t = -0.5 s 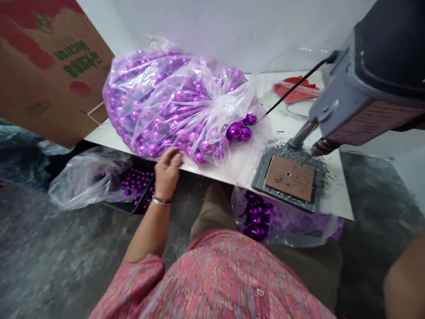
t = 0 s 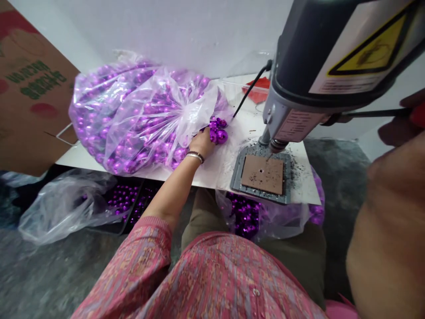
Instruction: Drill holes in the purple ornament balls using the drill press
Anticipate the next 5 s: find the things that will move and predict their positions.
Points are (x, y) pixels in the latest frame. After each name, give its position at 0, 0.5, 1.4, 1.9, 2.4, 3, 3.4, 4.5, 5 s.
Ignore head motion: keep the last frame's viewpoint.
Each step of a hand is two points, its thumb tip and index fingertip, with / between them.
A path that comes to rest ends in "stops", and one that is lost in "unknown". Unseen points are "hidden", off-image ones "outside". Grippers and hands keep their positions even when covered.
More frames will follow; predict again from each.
purple ornament ball: (212, 135) (237, 159) (257, 161) (263, 163) (265, 165) (265, 165) (265, 165) hidden hidden
purple ornament ball: hidden hidden hidden hidden hidden hidden hidden (218, 137) (232, 138)
drill press lever with red knob: hidden (392, 112) (399, 115) (397, 116) (367, 127) (355, 135) (344, 139) hidden hidden
left hand: (214, 143)/(212, 128) (241, 164)/(239, 157) (264, 169)/(258, 155) (266, 176)/(264, 155) (268, 177)/(268, 159) (268, 176)/(267, 158) (269, 176)/(267, 159) (223, 137)/(221, 135) (235, 137)/(232, 128)

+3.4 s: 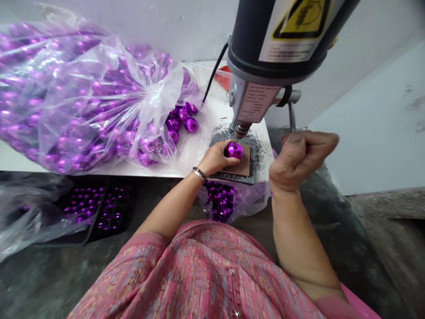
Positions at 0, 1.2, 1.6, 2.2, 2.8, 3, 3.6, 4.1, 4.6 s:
purple ornament ball: hidden (189, 125) (203, 125) (224, 149) (229, 148) (233, 149) stops
drill press lever with red knob: (292, 120) hidden hidden (326, 86) (328, 86) (328, 86) (308, 104) (302, 111) (298, 114)
left hand: (238, 161)/(236, 145) (194, 125)/(192, 123) (206, 124)/(203, 115) (230, 154)/(229, 144) (234, 156)/(232, 145) (235, 159)/(233, 142) stops

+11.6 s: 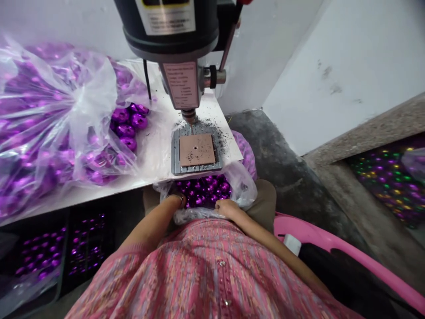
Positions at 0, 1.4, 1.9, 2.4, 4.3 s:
large plastic bag of purple balls: (60, 124) (60, 124) (60, 124) (60, 124) outside
left hand: (196, 202)/(194, 198) (163, 214)/(167, 208) (165, 215)/(175, 206) (149, 151)/(159, 145) (108, 158)/(112, 162)
right hand: (212, 210)/(217, 205) (207, 213)/(211, 207) (207, 193)/(211, 188) (209, 213)/(213, 208) unknown

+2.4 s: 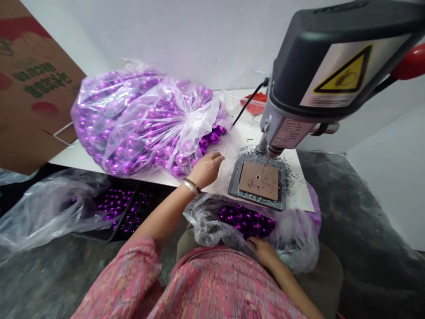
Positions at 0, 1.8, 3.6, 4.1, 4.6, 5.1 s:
purple ornament ball: hidden (229, 159) (221, 182) (224, 181) (245, 169) (250, 167)
left hand: (217, 162)/(225, 160) (186, 156)/(186, 160) (222, 186)/(226, 175) (229, 188)/(225, 171) (255, 172)/(248, 158) (259, 173)/(255, 159)

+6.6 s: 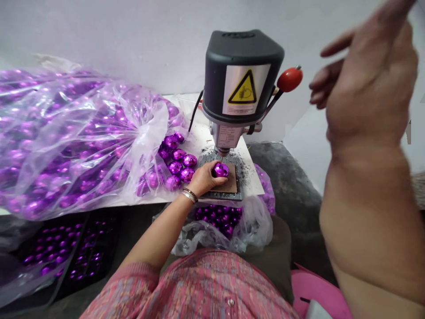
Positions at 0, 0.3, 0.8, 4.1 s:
purple ornament ball: (187, 175) (187, 175) (187, 175) (213, 169)
drill press lever with red knob: (277, 97) (276, 100) (267, 132) hidden
left hand: (226, 179)/(221, 162) (226, 179)/(222, 163) (226, 179)/(221, 162) (219, 172)/(212, 164)
right hand: outside/(315, 51) (277, 43)/(286, 63) (286, 117)/(281, 122) unknown

